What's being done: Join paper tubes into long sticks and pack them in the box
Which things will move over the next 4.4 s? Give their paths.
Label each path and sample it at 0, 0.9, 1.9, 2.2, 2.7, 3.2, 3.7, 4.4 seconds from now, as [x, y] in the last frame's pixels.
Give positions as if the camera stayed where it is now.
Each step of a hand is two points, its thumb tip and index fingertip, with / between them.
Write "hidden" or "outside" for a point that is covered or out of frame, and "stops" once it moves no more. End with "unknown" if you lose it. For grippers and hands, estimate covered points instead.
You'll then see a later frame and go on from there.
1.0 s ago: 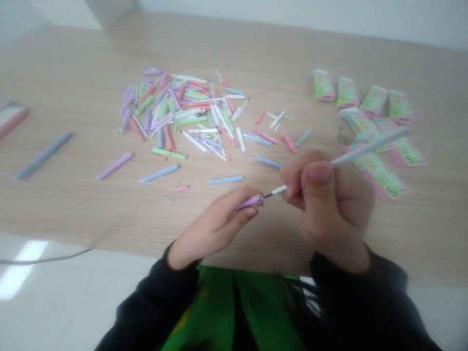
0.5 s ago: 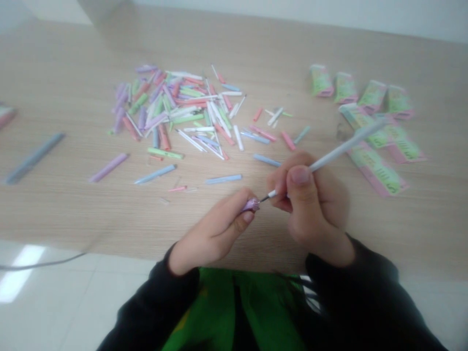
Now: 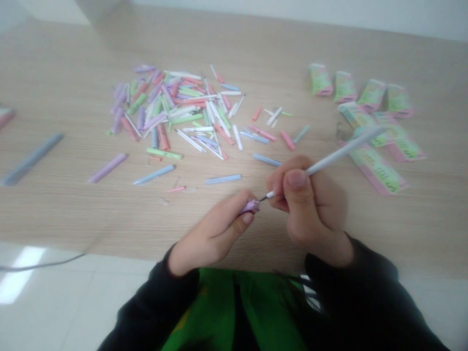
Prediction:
purple pen barrel: [249, 207] [256, 207] [251, 191] [272, 217] [268, 205] [245, 185] [224, 183] [232, 191]
white pen refill: [324, 162] [316, 159] [313, 142] [326, 170] [316, 164] [325, 170] [334, 175] [334, 175]
small purple pen clicker: hidden hidden hidden hidden hidden [325, 176] [283, 181] [244, 183]
left hand: [256, 211]/[250, 221] [264, 209]/[262, 219] [263, 200]/[253, 201] [276, 227]/[277, 218] [272, 210]/[267, 207] [257, 181]/[249, 200] [217, 171]/[222, 179] [233, 195]/[230, 195]
right hand: [291, 169]/[276, 198] [266, 178]/[266, 202] [315, 128]/[297, 153] [315, 166]/[302, 166] [315, 175]/[305, 165] [322, 175]/[305, 170] [276, 181]/[274, 173] [243, 169]/[243, 171]

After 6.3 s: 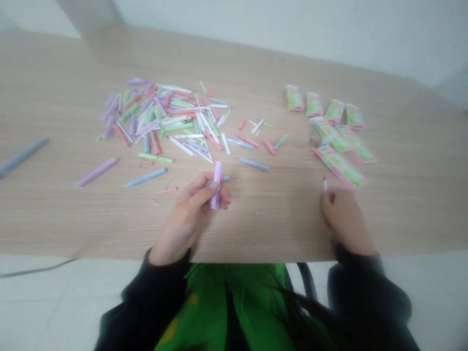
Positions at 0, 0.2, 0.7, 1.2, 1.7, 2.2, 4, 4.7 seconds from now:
purple pen barrel: [216, 185] [213, 184] [224, 184] [238, 166] [233, 159] [251, 191] [250, 185] [250, 185]
white pen refill: hidden [299, 173] [290, 158] stops
small purple pen clicker: hidden hidden hidden hidden [254, 170] [284, 181] [278, 182] [252, 164]
left hand: [222, 182]/[223, 183] [219, 181]/[221, 186] [228, 189]/[233, 184] [242, 164]/[237, 168] [236, 157]/[230, 163] [249, 193]/[245, 188] [140, 118]/[131, 114] [199, 116]/[199, 66]

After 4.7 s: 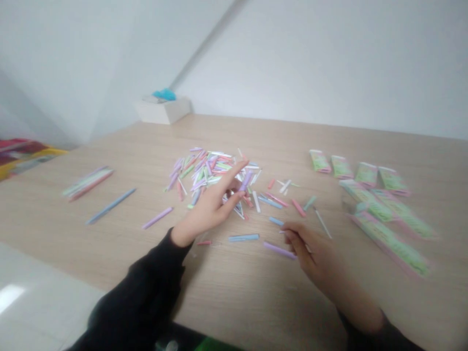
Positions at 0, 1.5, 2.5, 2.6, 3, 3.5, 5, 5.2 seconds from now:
white pen refill: [322, 222] [322, 222] hidden hidden hidden hidden [281, 258] [269, 257]
purple pen barrel: [245, 183] [281, 223] [279, 224] [277, 222] [221, 215] [218, 230] [267, 265] [259, 266]
small purple pen clicker: [283, 232] [299, 226] hidden hidden hidden hidden hidden hidden
left hand: [243, 192]/[247, 162] [270, 217]/[268, 220] [282, 225]/[282, 232] [280, 222]/[281, 228] [219, 222]/[223, 219] [219, 235]/[221, 236] [264, 271]/[268, 270] [257, 269]/[270, 264]
right hand: [290, 232]/[280, 233] [303, 229]/[294, 225] [296, 226]/[290, 210] [298, 226]/[291, 211] [299, 231]/[291, 229] [287, 199]/[282, 201] [286, 247]/[283, 262] [273, 247]/[272, 263]

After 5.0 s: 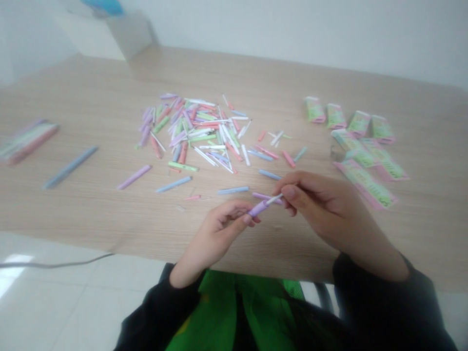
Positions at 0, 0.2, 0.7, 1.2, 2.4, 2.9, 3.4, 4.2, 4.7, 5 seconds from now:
white pen refill: [273, 200] [260, 202] [207, 197] [100, 188] [107, 194] [114, 193] [117, 191] [177, 202] [186, 206] [187, 208]
purple pen barrel: [257, 210] [249, 211] [204, 208] [114, 210] [117, 215] [117, 213] [120, 213] hidden hidden hidden
small metal pen spring: hidden hidden hidden hidden hidden hidden [170, 168] [173, 185] [184, 196] [189, 196]
left hand: [254, 214]/[258, 214] [247, 213]/[260, 208] [207, 200]/[206, 223] [119, 185]/[130, 206] [112, 192]/[126, 208] [114, 192]/[128, 211] [117, 191]/[131, 209] [175, 201]/[173, 226] [185, 207]/[180, 233] [187, 209]/[180, 235]
right hand: [279, 188]/[275, 204] [265, 190]/[263, 205] [267, 210]/[262, 201] [288, 202]/[287, 204] [179, 157]/[171, 163] [170, 162]/[172, 167] [172, 163]/[173, 166] [176, 180]/[178, 188] [187, 188]/[188, 196] [182, 202]/[181, 205]

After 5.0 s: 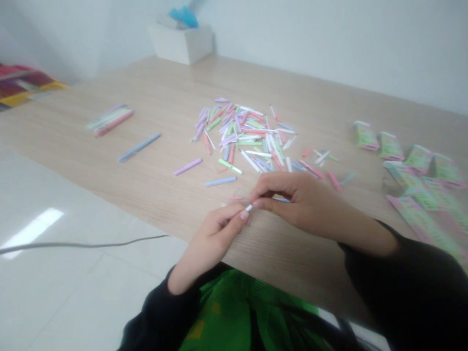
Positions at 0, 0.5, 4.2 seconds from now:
white pen refill: [248, 209] [248, 206] [213, 175]
small metal pen spring: [255, 198] [254, 199] [216, 170]
left hand: [250, 209]/[238, 232] [248, 208]/[240, 231] [215, 172]/[214, 198]
right hand: [253, 202]/[250, 205] [325, 198]/[320, 197] [206, 87]/[206, 84]

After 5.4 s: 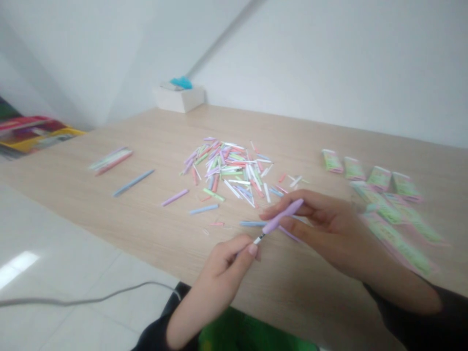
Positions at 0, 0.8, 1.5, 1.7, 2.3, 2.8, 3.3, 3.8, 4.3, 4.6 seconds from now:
purple pen barrel: [245, 251] [281, 246] [271, 252] [267, 259] [273, 251] [274, 245] [277, 242] [269, 249] [271, 246] [276, 243]
tapered purple pen grip: [283, 215] [304, 234] [304, 236] [300, 238] [307, 234] [301, 234] [303, 233] [301, 233] stops
left hand: [258, 242]/[252, 268] [288, 245]/[291, 259] [287, 242]/[282, 246] [279, 234]/[285, 262] [280, 233]/[285, 258] [280, 233]/[277, 251] [284, 241]/[277, 250] [278, 230]/[278, 248] [278, 234]/[280, 254] [279, 242]/[281, 255]
right hand: [276, 218]/[271, 217] [295, 239]/[297, 236] [295, 240]/[294, 236] [291, 243]/[291, 240] [297, 237]/[296, 235] [289, 239]/[291, 235] [289, 239]/[292, 235] [288, 238]/[291, 235] [287, 235]/[289, 235] [285, 237]/[287, 237]

